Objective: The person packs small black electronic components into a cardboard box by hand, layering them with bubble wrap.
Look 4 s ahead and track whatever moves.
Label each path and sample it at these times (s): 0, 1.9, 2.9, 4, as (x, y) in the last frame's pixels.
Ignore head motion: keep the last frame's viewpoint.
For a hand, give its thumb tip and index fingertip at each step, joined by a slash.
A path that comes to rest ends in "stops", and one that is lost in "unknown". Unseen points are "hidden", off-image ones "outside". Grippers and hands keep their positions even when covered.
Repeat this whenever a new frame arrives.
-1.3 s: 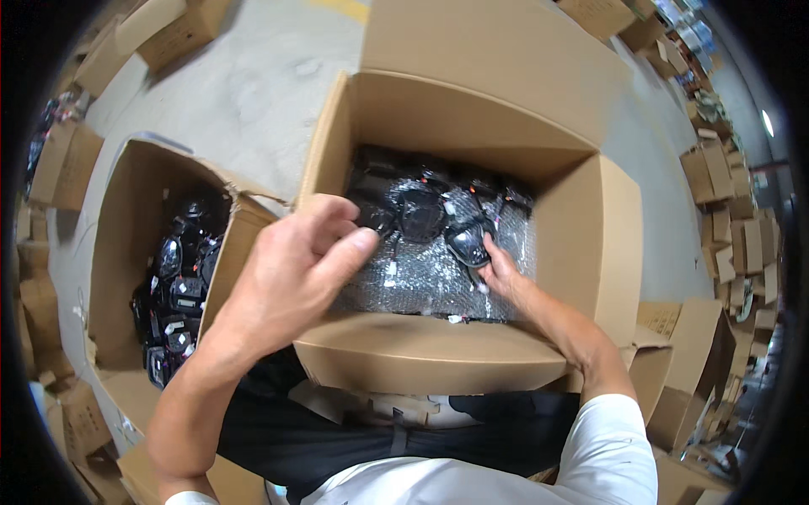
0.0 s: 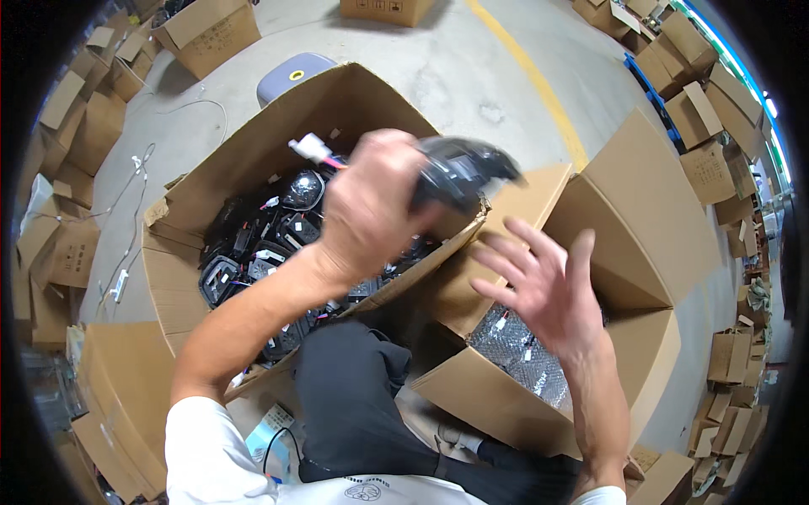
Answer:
black plastic-wrapped component: (458, 174) (581, 357) stops
black plastic-wrapped component: hidden hidden (346, 225) (585, 231)
left hand: (428, 200)/(426, 160) (310, 243)/(306, 227) (323, 230)/(308, 216) (598, 192)/(570, 176)
right hand: (579, 221)/(505, 224) (501, 330)/(501, 333) (525, 317)/(527, 308) (546, 342)/(544, 335)

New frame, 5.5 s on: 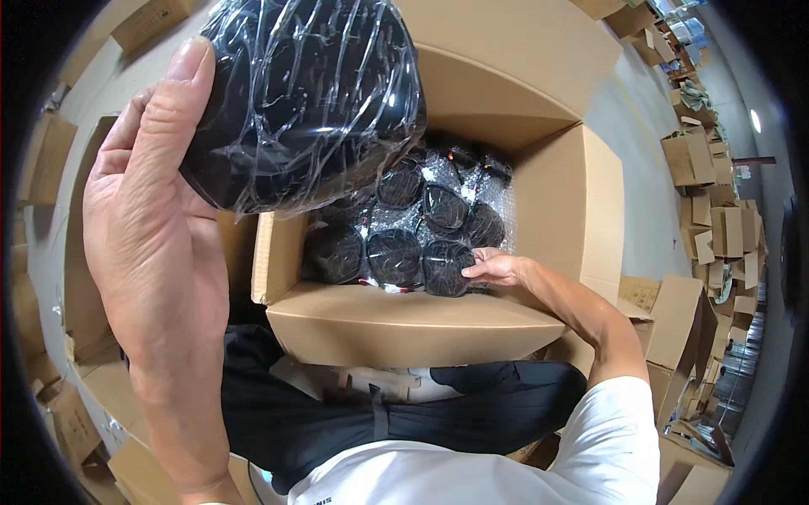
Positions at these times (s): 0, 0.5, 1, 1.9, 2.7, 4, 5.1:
black plastic-wrapped component: (303, 101) (508, 318) (497, 239) (484, 277) (505, 275) stops
bubble wrap sheet: hidden hidden hidden hidden hidden (595, 368) (720, 383)
left hand: (177, 79)/(206, 62) (419, 173)/(389, 196) (430, 164)/(403, 116) (381, 222)/(365, 151) (384, 253)/(393, 187) (451, 335)/(458, 304) (685, 355)/(682, 282)
right hand: (458, 271)/(453, 260) (481, 196)/(486, 148) (502, 224)/(492, 225) (508, 275)/(511, 278) (468, 250)/(487, 221) (548, 325)/(550, 327) (697, 423)/(705, 414)

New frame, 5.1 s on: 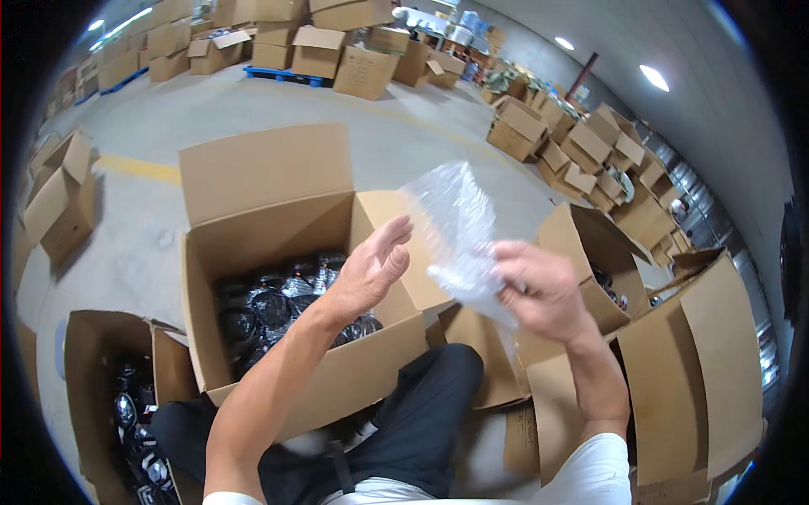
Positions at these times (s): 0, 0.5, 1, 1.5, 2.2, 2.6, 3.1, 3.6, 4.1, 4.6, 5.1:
bubble wrap sheet: (460, 240) (285, 303) (249, 287) (282, 294) (302, 321) (304, 305) (292, 317) stops
black plastic-wrapped component: hidden hidden hidden hidden hidden hidden hidden hidden (128, 351) (202, 228) (246, 291)
black plastic-wrapped component: hidden hidden hidden hidden hidden (130, 410) (130, 410) (127, 405) (64, 333) (94, 269) (129, 310)
left hand: (414, 257)/(406, 227) (247, 253)/(269, 262) (149, 226)/(160, 225) (273, 240)/(262, 197) (269, 364)/(266, 340) (277, 351)/(272, 338) (155, 394)/(130, 383) (138, 401)/(139, 403) unknown
right hand: (497, 277)/(492, 266) (296, 273)/(291, 205) (288, 180)/(289, 185) (344, 221)/(350, 223) (375, 275)/(380, 270) (363, 334)/(353, 309) (313, 388)/(306, 369) (311, 387)/(306, 369) (175, 348)/(149, 374) (217, 200)/(190, 214) (240, 287)/(247, 284)

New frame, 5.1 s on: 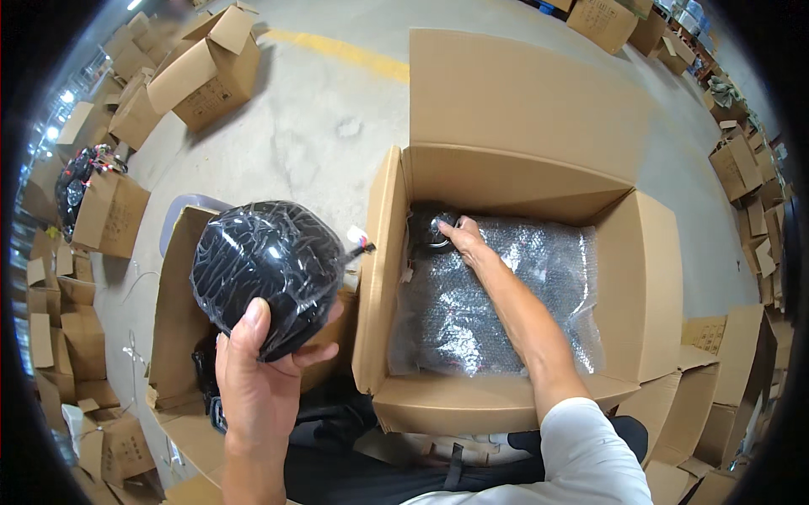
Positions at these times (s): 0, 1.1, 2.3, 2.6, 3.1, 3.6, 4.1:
black plastic-wrapped component: (432, 227) (417, 242) stops
black plastic-wrapped component: (268, 275) (466, 233) (477, 230) stops
black plastic-wrapped component: (209, 421) (209, 421) (209, 421) (193, 408) (174, 432) (403, 298) (567, 262)
left hand: (244, 300)/(281, 273) (368, 363)/(351, 315) (246, 420)/(213, 399) (240, 418)/(212, 399) (161, 415)/(159, 402) (201, 377)/(187, 360) (237, 408)/(222, 385)
right hand: (431, 225)/(438, 222) (471, 226)/(478, 230) (541, 344)/(542, 324) (544, 346)/(545, 327) (454, 367)/(448, 348) (461, 264)/(439, 251) (573, 248)/(569, 247)

